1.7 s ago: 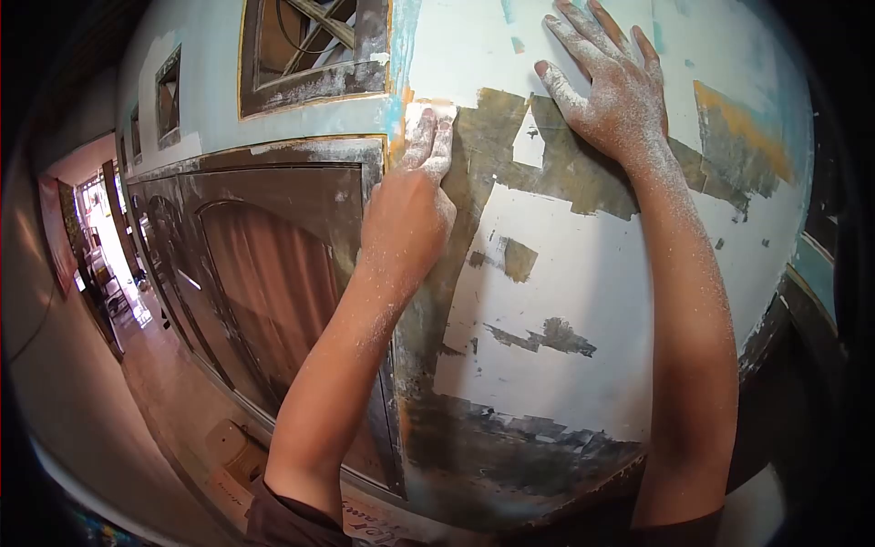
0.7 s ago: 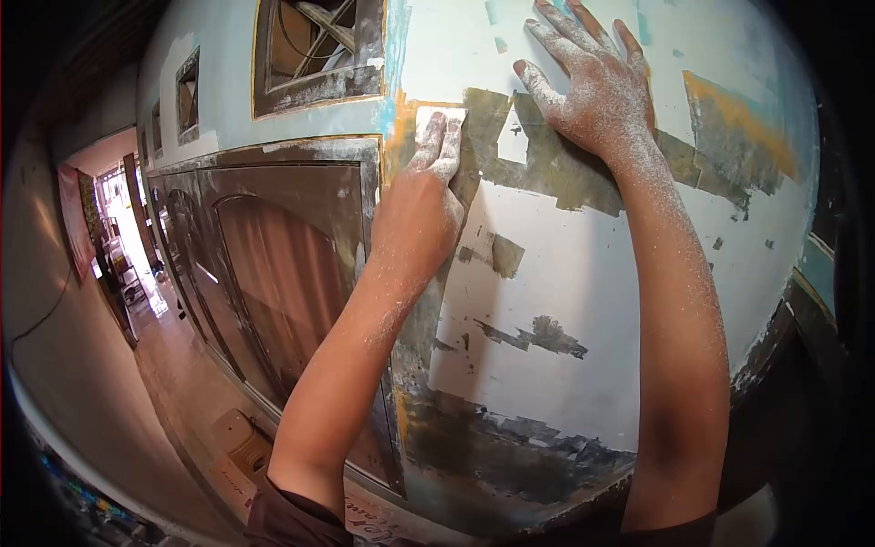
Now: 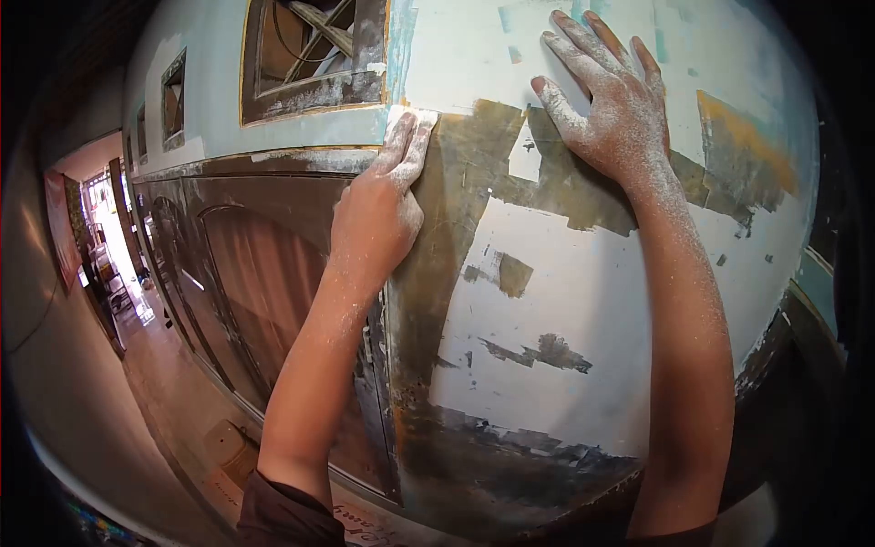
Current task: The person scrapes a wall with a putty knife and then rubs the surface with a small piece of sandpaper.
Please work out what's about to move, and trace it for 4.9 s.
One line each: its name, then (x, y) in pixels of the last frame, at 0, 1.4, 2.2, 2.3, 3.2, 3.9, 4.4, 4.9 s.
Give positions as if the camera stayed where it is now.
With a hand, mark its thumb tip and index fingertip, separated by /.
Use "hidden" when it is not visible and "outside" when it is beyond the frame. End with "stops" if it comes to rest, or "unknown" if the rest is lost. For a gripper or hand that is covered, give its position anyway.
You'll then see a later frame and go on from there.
small white sandpaper piece: (412, 129) (418, 85) (431, 37) (430, 59) (461, 20) (471, 24) (470, 42) (453, 94)
left hand: (396, 192)/(422, 131) (407, 145)/(428, 98) (420, 92)/(438, 70) (421, 110)/(440, 81) (449, 81)/(465, 56) (467, 91)/(471, 75) (455, 110)/(480, 57) (435, 158)/(464, 99)

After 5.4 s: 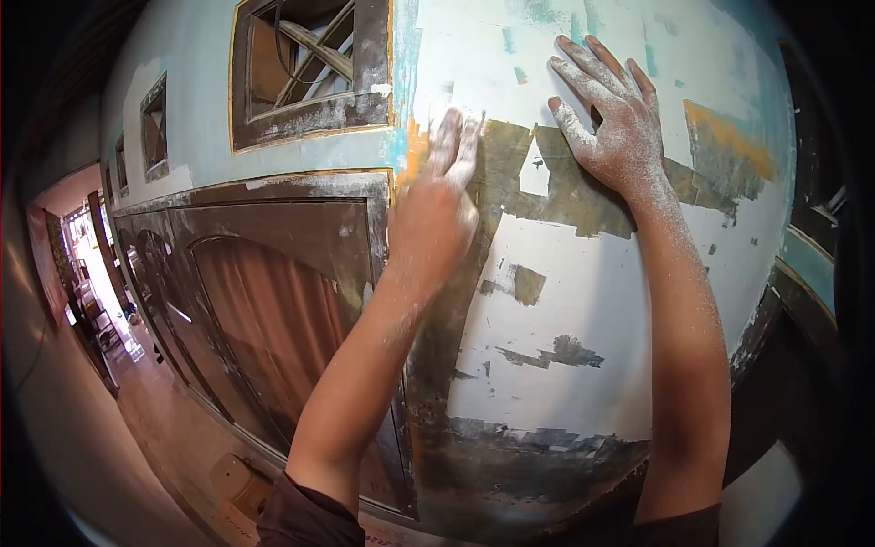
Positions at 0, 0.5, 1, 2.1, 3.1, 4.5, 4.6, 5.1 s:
small white sandpaper piece: (457, 129) (481, 111) (491, 113) (444, 17) (459, 5) outside outside outside
left hand: (447, 189)/(469, 127) (469, 173)/(492, 113) (477, 178)/(499, 118) (442, 65)/(448, 42) (457, 47)/(465, 26) outside outside (493, 4)/outside

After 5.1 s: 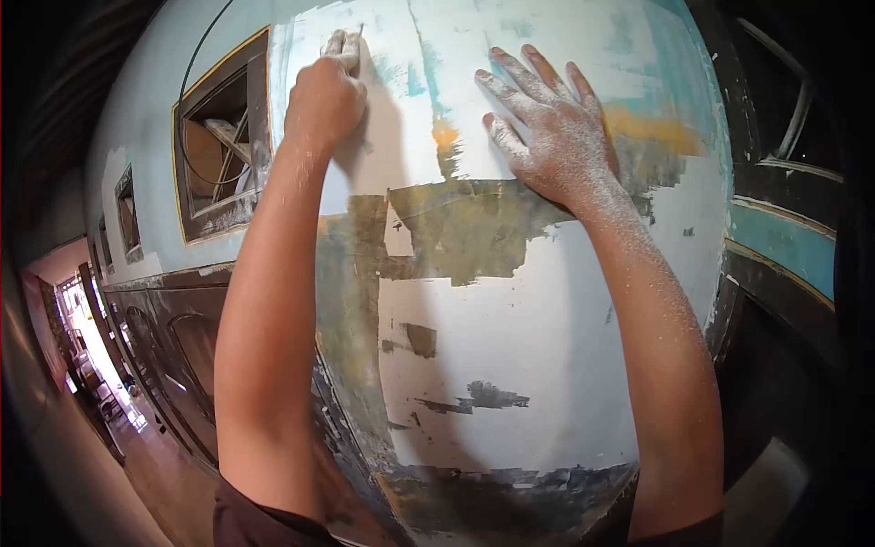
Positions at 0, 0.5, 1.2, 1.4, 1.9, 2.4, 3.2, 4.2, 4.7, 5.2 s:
small white sandpaper piece: (342, 44) (354, 37) (357, 58) (360, 126) (401, 193) (393, 158) (408, 210) (399, 185) (368, 205) (332, 125)
left hand: (342, 81)/(353, 52) (350, 71)/(360, 48) (358, 103)/(368, 78) (358, 173)/(376, 117) (397, 257)/(413, 183) (396, 217)/(410, 149) (406, 280)/(418, 202) (398, 254)/(411, 180) (365, 268)/(378, 198) (336, 183)/(349, 145)

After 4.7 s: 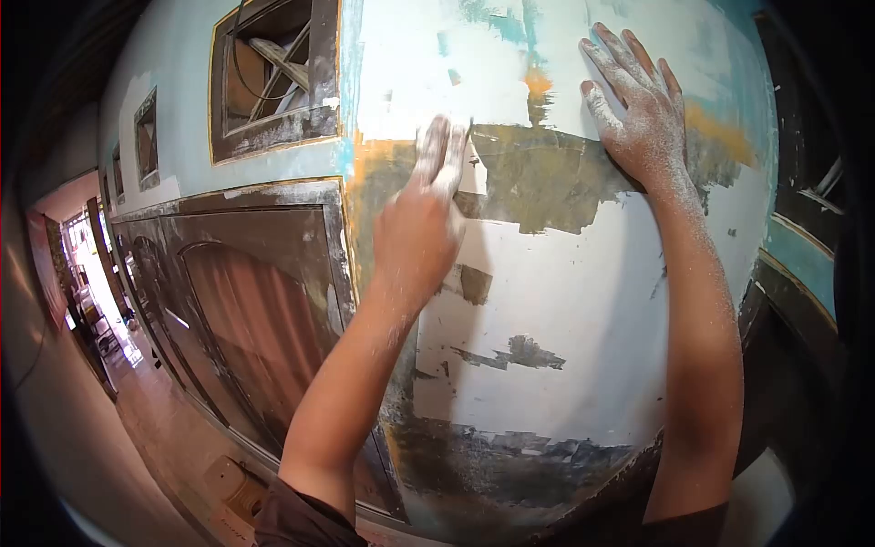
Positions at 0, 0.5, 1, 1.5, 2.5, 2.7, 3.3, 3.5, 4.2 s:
small white sandpaper piece: (444, 135) (415, 49) (406, 123) (392, 1) outside (386, 22) (398, 25) outside (397, 64)
left hand: (430, 200)/(456, 131) (411, 108)/(427, 74) (397, 183)/(417, 116) (390, 49)/(388, 44) (378, 31)/(393, 13) (378, 66)/(397, 30) (384, 68)/(409, 26) (403, 23)/(418, 3) (381, 114)/(410, 58)
right hand: (596, 83)/(585, 41) (593, 83)/(581, 37) (512, 75)/(499, 33) stops

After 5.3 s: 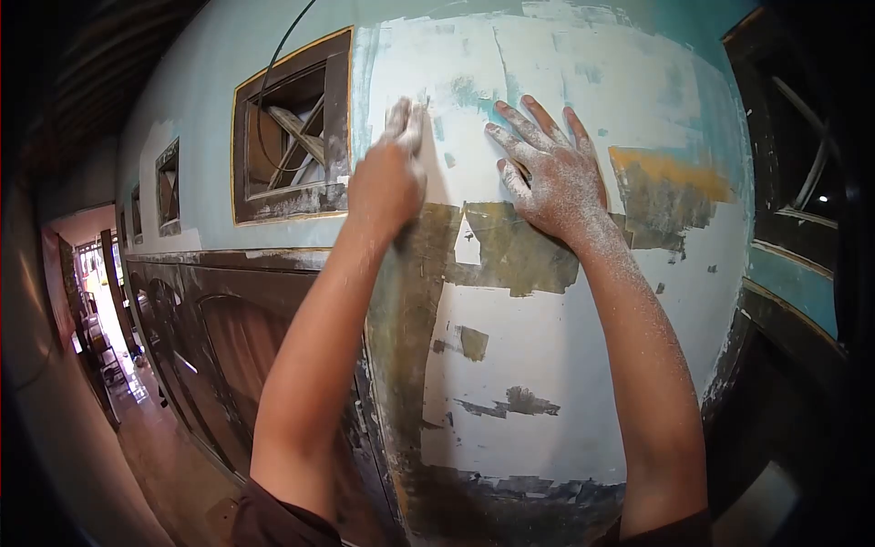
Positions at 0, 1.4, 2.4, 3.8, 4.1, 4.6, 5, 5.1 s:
small white sandpaper piece: (406, 115) (400, 157) (374, 244) (354, 228) (354, 228) (352, 220) (352, 209) (351, 212)
left hand: (401, 160)/(418, 111) (400, 196)/(415, 146) (363, 296)/(382, 239) (357, 274)/(365, 245) (354, 278)/(363, 239) (348, 271)/(360, 229) (347, 261)/(358, 236) (348, 258)/(358, 236)
right hand: (509, 160)/(495, 125) (510, 159)/(495, 123) (515, 157)/(493, 122) (477, 162)/(454, 125) stops

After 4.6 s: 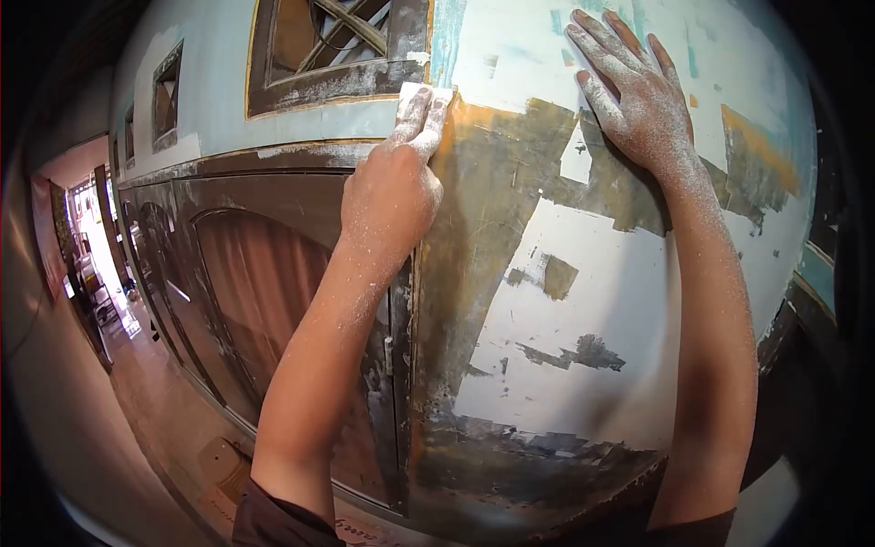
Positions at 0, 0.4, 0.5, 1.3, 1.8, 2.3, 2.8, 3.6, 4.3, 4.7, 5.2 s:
small white sandpaper piece: (425, 105) (425, 92) (425, 96) (429, 73) (429, 65) (432, 53) (432, 51) (436, 29) (441, 12) (432, 124) (434, 116)
left hand: (411, 170)/(431, 120) (412, 157)/(426, 129) (415, 152)/(428, 127) (407, 133)/(428, 90) (409, 127)/(426, 89) (424, 107)/(425, 97) (424, 109)/(417, 104) (428, 79)/(423, 79) (438, 64)/(437, 50) (422, 188)/(448, 119) (425, 187)/(445, 115)

